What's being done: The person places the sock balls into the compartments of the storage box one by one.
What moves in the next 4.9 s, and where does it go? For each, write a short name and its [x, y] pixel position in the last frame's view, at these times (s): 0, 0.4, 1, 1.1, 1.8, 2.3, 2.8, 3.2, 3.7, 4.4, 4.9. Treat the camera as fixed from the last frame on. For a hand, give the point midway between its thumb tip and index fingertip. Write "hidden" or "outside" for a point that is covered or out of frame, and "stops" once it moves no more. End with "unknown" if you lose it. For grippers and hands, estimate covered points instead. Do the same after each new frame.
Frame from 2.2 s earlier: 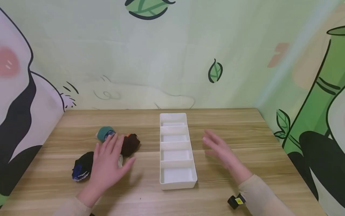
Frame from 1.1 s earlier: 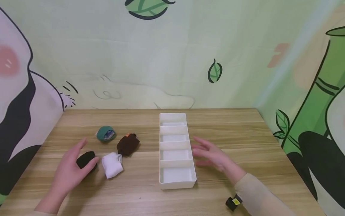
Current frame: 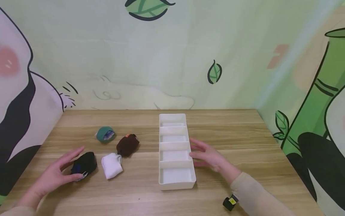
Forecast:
black and blue sock ball: [84, 166] [84, 166] [84, 166] [84, 166] [84, 164] [83, 162] [86, 157] [96, 146] [118, 135] [153, 128] [165, 121]
left hand: [89, 157] [92, 159] [94, 162] [93, 162] [94, 159] [92, 158] [95, 153] [103, 142] [123, 134] [155, 128] [167, 122]

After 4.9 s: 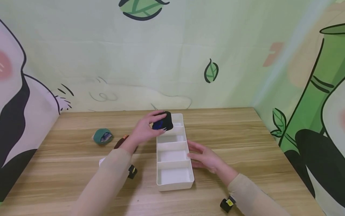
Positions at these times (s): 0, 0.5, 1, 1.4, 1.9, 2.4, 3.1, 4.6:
black and blue sock ball: [162, 122] [165, 119] [165, 119] [165, 120] [165, 119] [166, 119] [168, 118] [169, 123]

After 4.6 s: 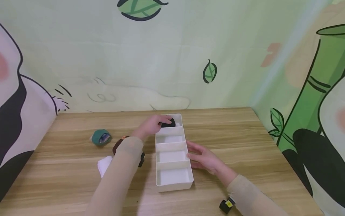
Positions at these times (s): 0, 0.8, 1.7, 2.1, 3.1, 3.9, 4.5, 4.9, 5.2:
white sock ball: [105, 166] [105, 166] [105, 166] [105, 166] [105, 166] [110, 168] [110, 169] [121, 164] [129, 151]
left hand: [164, 122] [159, 116] [143, 113] [129, 122] [113, 160] [115, 166] [115, 167] [124, 162] [131, 150]

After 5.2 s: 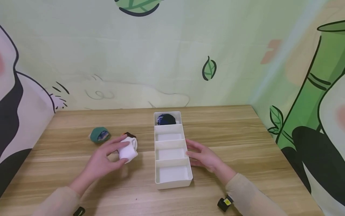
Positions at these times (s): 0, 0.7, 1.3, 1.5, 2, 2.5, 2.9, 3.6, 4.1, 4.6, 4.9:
white sock ball: [128, 149] [148, 130] [159, 126] [162, 126] [165, 128] [166, 131] [168, 133] stops
left hand: [130, 148] [149, 131] [160, 126] [162, 126] [166, 128] [167, 131] [167, 131] [159, 128] [148, 127] [138, 125] [129, 122]

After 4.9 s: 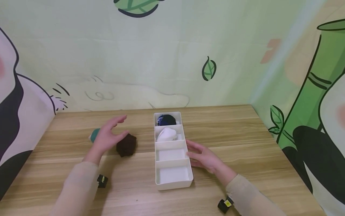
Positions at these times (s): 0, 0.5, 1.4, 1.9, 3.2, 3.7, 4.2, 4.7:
teal sock ball: [95, 135] [95, 135] [95, 135] [100, 136] [100, 139] [102, 139] [111, 131] [130, 134]
left hand: [129, 123] [112, 122] [106, 128] [107, 133] [106, 135] [109, 134] [117, 128] [135, 132]

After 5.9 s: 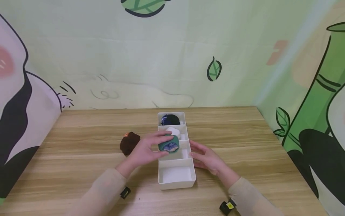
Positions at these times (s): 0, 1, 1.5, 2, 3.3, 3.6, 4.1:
teal sock ball: [169, 144] [174, 149] [176, 150] [177, 153] [170, 154] stops
left hand: [169, 143] [175, 149] [176, 149] [176, 150] [153, 133] [144, 132] [139, 135]

